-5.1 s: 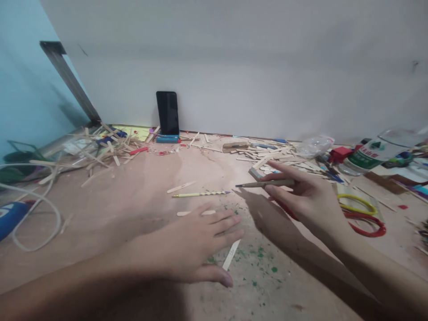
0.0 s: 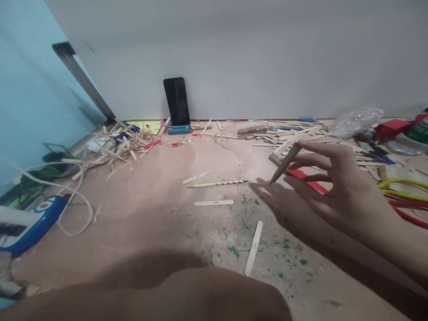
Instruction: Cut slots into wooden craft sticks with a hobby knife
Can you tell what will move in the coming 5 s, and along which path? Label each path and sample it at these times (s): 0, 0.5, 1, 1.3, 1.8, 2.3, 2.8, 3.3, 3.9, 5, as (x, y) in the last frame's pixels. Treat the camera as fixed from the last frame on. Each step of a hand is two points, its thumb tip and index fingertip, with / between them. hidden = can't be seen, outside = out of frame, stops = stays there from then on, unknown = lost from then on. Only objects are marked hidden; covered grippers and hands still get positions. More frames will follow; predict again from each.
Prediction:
olive-green hobby knife: (286, 163) (290, 165) (284, 162) (282, 160) (295, 164) (293, 172) (293, 174) (297, 176) (311, 170) (304, 211)
wooden craft stick: (253, 248) (253, 248) (253, 248) (253, 248) (254, 248) (272, 251) (265, 253) (258, 250) (253, 238) (247, 241)
right hand: (287, 175)/(294, 148) (287, 173)/(298, 148) (284, 172)/(290, 144) (276, 174)/(284, 141) (286, 169)/(301, 149) (280, 167)/(285, 180) (281, 172)/(281, 184) (277, 175)/(278, 188) (277, 171)/(285, 186) (270, 234)/(270, 233)

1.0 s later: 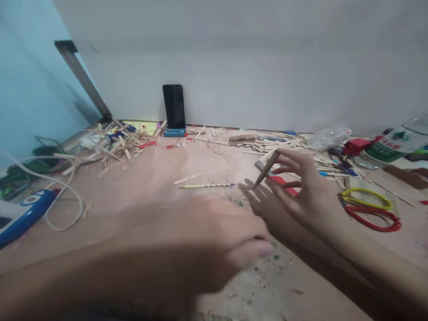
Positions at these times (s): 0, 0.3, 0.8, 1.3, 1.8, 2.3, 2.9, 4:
olive-green hobby knife: (266, 169) (264, 168) (274, 172) (273, 179) (274, 181) (276, 183) (285, 177) (277, 212)
wooden craft stick: (236, 246) (236, 246) (236, 246) (251, 249) (246, 251) (239, 248) (235, 237) (229, 239)
left hand: (257, 246)/(245, 251) (240, 262)/(243, 228) (241, 278)/(244, 230) (240, 253)/(237, 231) (218, 239)/(223, 245) (219, 234)/(222, 243) (225, 224)/(220, 234) (226, 229)/(230, 237)
right hand: (266, 178)/(271, 154) (259, 180)/(267, 151) (267, 176)/(280, 159) (262, 174)/(267, 186) (263, 178)/(263, 189) (260, 181)/(261, 193) (257, 177)/(266, 191) (249, 231)/(250, 232)

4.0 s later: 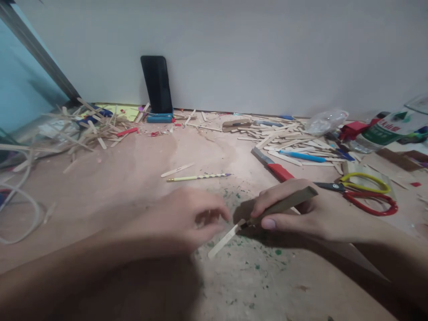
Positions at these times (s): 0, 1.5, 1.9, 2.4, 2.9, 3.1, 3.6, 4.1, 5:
olive-green hobby knife: (281, 206) (273, 210) (273, 212) (273, 214) (274, 218) (267, 211) (277, 218) (282, 225) (282, 221)
wooden craft stick: (225, 240) (228, 224) (228, 224) (228, 225) (229, 226) (229, 226) (230, 223) stops
left hand: (221, 227)/(226, 235) (241, 255)/(229, 200) (241, 256)/(229, 201) (240, 257)/(228, 201) (242, 259)/(230, 201) (245, 259)/(230, 201) (243, 255)/(230, 198) (242, 252)/(231, 198) (245, 251)/(232, 198)
right hand: (249, 231)/(249, 229) (232, 212)/(237, 222) (233, 214)/(237, 227) (228, 218)/(235, 225) (226, 215)/(231, 227) (226, 218)/(232, 225) (240, 217)/(235, 227) (242, 223)/(236, 230) (238, 219)/(237, 226)

